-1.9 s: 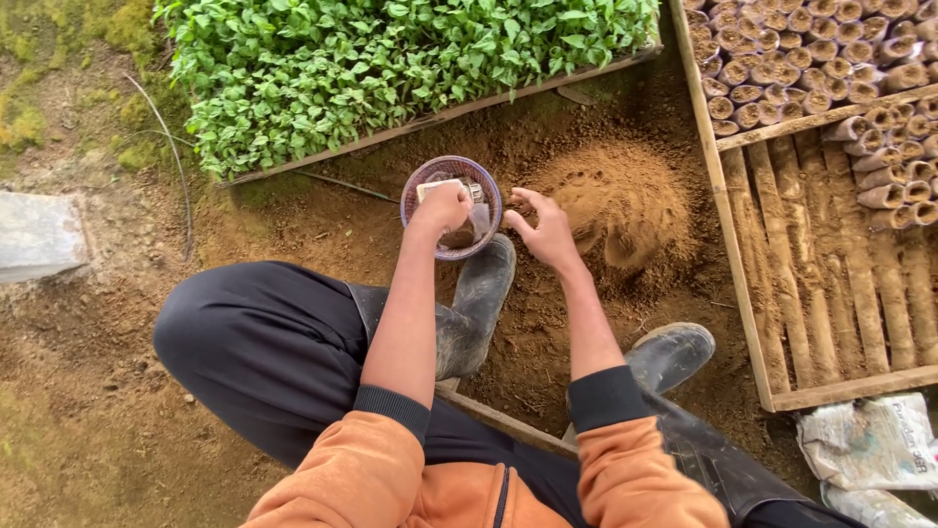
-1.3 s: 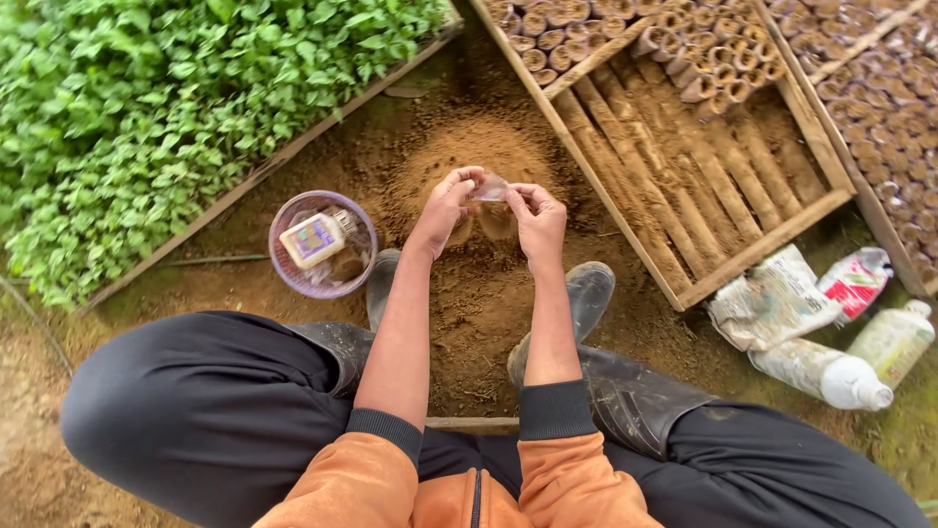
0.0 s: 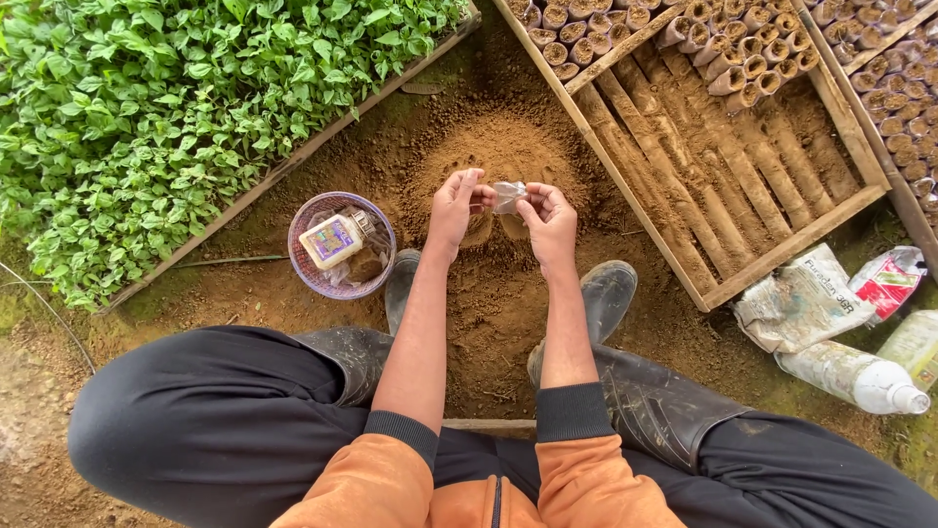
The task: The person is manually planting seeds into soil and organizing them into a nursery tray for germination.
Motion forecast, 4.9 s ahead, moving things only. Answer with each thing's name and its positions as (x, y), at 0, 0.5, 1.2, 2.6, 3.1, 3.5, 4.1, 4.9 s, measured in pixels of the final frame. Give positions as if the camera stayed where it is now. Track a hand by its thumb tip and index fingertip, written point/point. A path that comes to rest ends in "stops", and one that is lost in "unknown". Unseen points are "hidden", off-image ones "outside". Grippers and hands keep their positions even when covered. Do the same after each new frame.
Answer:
small clear plastic seedling bag: (507, 195) (504, 197) (487, 211) (495, 210) (501, 204) (500, 204) (500, 200) (501, 196)
left hand: (472, 170)/(484, 173) (496, 194)/(484, 173) (489, 186)/(479, 160) (501, 229)/(497, 219) (500, 226)/(496, 211) (492, 218)/(496, 204) (498, 225)/(496, 209) (496, 225)/(495, 209)
right hand: (518, 201)/(527, 184) (499, 204)/(520, 181) (476, 214)/(481, 200) (515, 200)/(497, 179) (527, 209)/(518, 185) (513, 202)/(500, 172) (518, 229)/(511, 174) (526, 195)/(502, 165)

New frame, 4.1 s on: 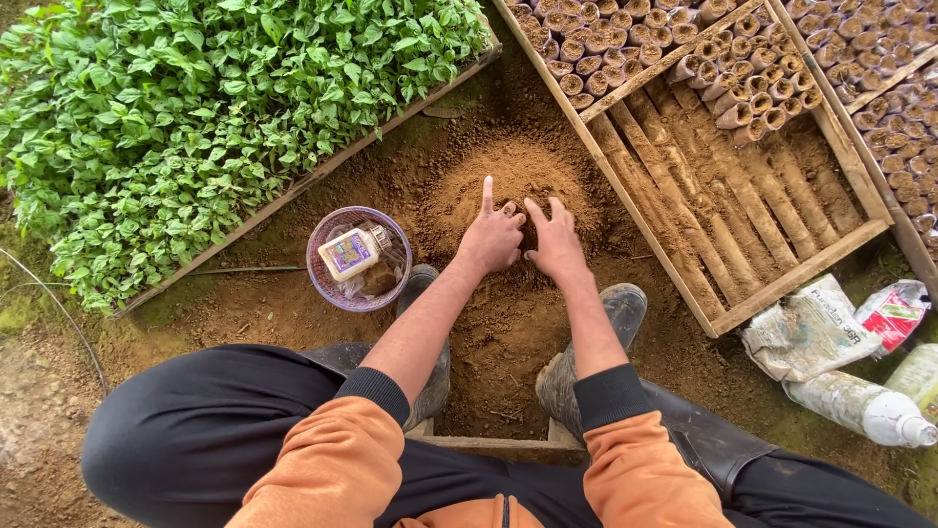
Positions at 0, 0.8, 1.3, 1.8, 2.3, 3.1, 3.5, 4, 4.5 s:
right hand: (532, 253)/(528, 200) (542, 220)/(520, 191) (530, 226)/(523, 210) (534, 252)/(531, 204) (534, 235)/(512, 216) (542, 225)/(535, 211) (530, 227)/(519, 216) (539, 237)/(530, 214) (533, 232)/(515, 215)

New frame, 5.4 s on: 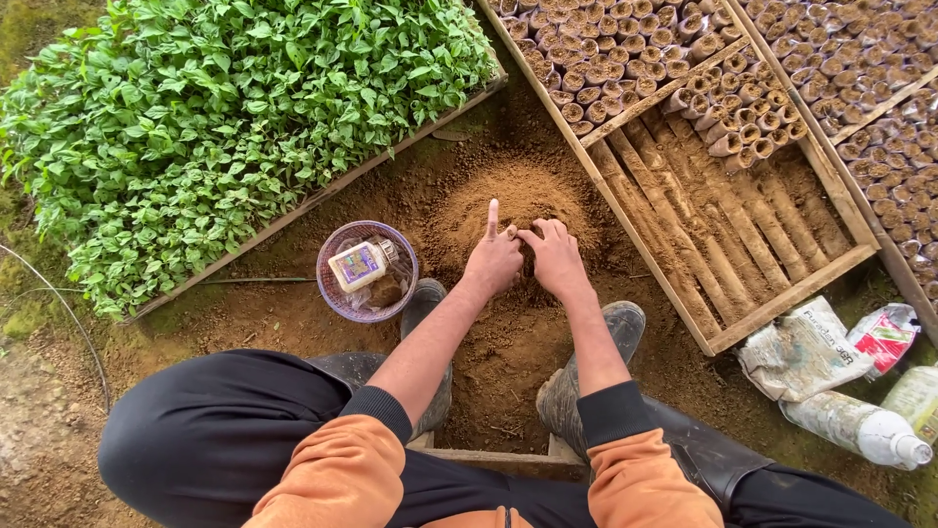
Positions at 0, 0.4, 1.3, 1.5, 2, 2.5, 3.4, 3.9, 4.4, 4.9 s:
small clear plastic seedling bag: (516, 239) (517, 239) (521, 242) (517, 234) (497, 241) (500, 236) (490, 241) (503, 237) stops
left hand: (512, 271)/(510, 252) (513, 272)/(509, 255) (516, 256)/(522, 249) (496, 229)/(500, 233) (476, 211)/(506, 223) (490, 217)/(507, 223) (474, 219)/(497, 227) (488, 218)/(510, 225) (494, 223)/(510, 225) (497, 224)/(512, 226)
right hand: (543, 253)/(521, 235) (541, 271)/(556, 247) (533, 248)/(524, 240) (531, 239)/(525, 238) (503, 244)/(499, 242) (521, 244)/(499, 227) (529, 240)/(524, 229) (525, 228)/(515, 209) (529, 240)/(506, 232) (526, 242)/(505, 228)

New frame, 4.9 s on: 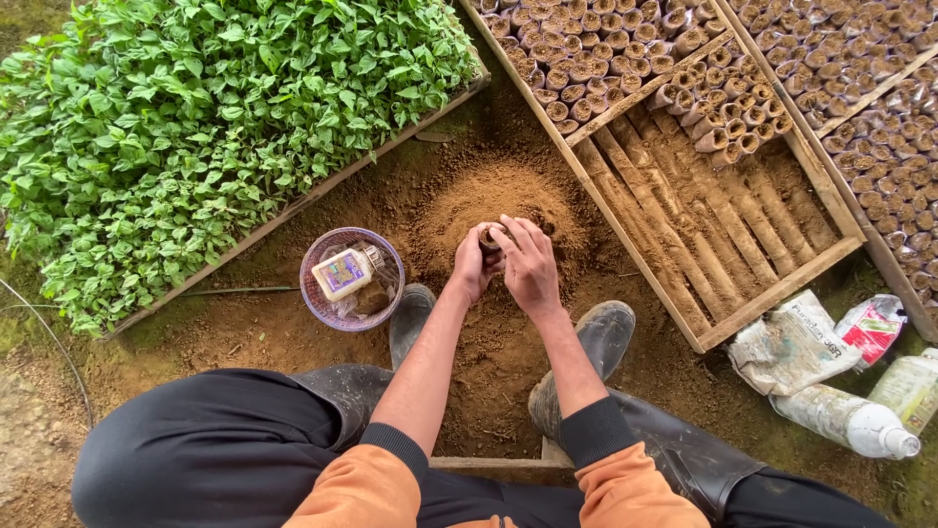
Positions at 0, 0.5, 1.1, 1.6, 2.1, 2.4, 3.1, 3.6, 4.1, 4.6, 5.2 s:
small clear plastic seedling bag: (491, 239) (491, 240) (489, 241) (487, 238) (468, 233) (474, 241) (488, 242) stops
left hand: (484, 226)/(499, 228) (482, 221)/(496, 225) (480, 224)/(497, 228) (475, 220)/(493, 223) (448, 214)/(472, 218) (458, 225)/(476, 226) (474, 226)/(492, 228) stops
right hand: (514, 245)/(492, 231) (507, 248)/(486, 238) (506, 247)/(490, 233) (500, 250)/(485, 236) (497, 260)/(506, 225) (515, 243)/(511, 236) (480, 261)/(488, 230) (481, 257)/(483, 233) (483, 253)/(483, 231) (484, 253)/(481, 238) (487, 253)/(500, 225)

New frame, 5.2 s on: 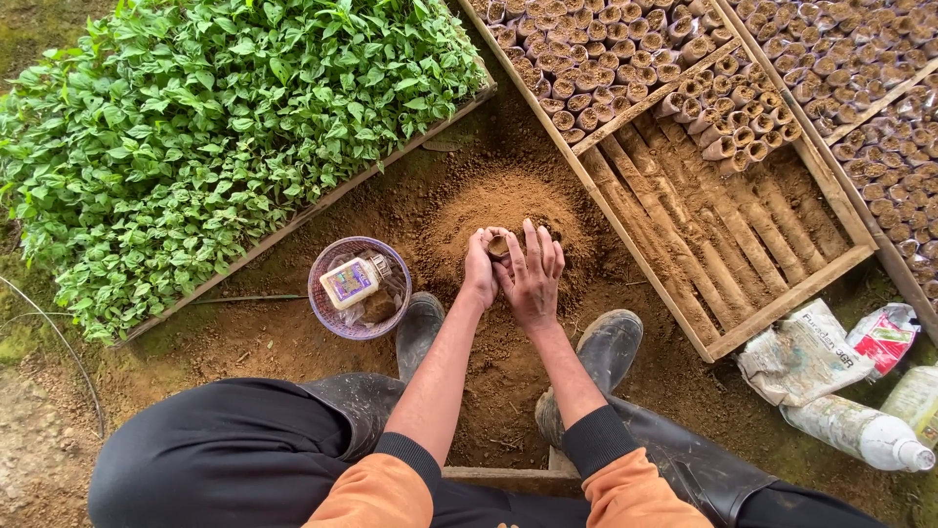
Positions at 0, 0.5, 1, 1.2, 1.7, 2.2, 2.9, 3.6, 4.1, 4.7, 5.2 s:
small clear plastic seedling bag: (497, 246) (498, 247) (497, 247) (495, 246) (500, 245) (501, 245) (503, 246) (610, 246) (670, 193) (665, 129) (668, 125)
left hand: (476, 229)/(503, 232) (476, 230)/(505, 234) (475, 230)/(503, 234) (475, 229)/(502, 233) (478, 227)/(508, 232) (477, 227)/(508, 232) (486, 225)/(513, 228) (521, 301)/(484, 274) (525, 335)/(468, 302) (525, 339)/(467, 314) (525, 342)/(468, 320)
right hand: (495, 261)/(508, 233) (495, 261)/(502, 239) (494, 262)/(503, 240) (494, 262)/(505, 237) (499, 260)/(504, 236) (500, 257)/(505, 238) (497, 261)/(501, 231) (599, 248)/(601, 234) (654, 195)/(668, 184) (649, 138)/(671, 114) (653, 134)/(665, 123)

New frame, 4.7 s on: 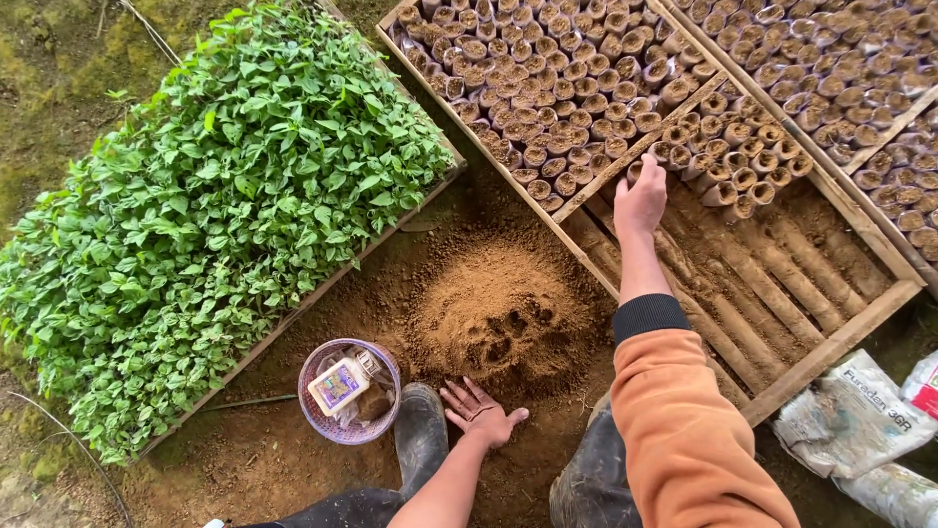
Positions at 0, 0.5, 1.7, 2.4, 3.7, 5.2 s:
left hand: (525, 404)/(464, 382) (524, 409)/(464, 387) (522, 400)/(464, 366) (440, 363)/(440, 350) (358, 419)/(364, 414) (383, 379)/(393, 348)
right hand: (627, 178)/(645, 153) (628, 176)/(637, 166) (485, 348)/(490, 335) (451, 417)/(429, 408) (389, 393)/(394, 388) (417, 359)/(414, 363)

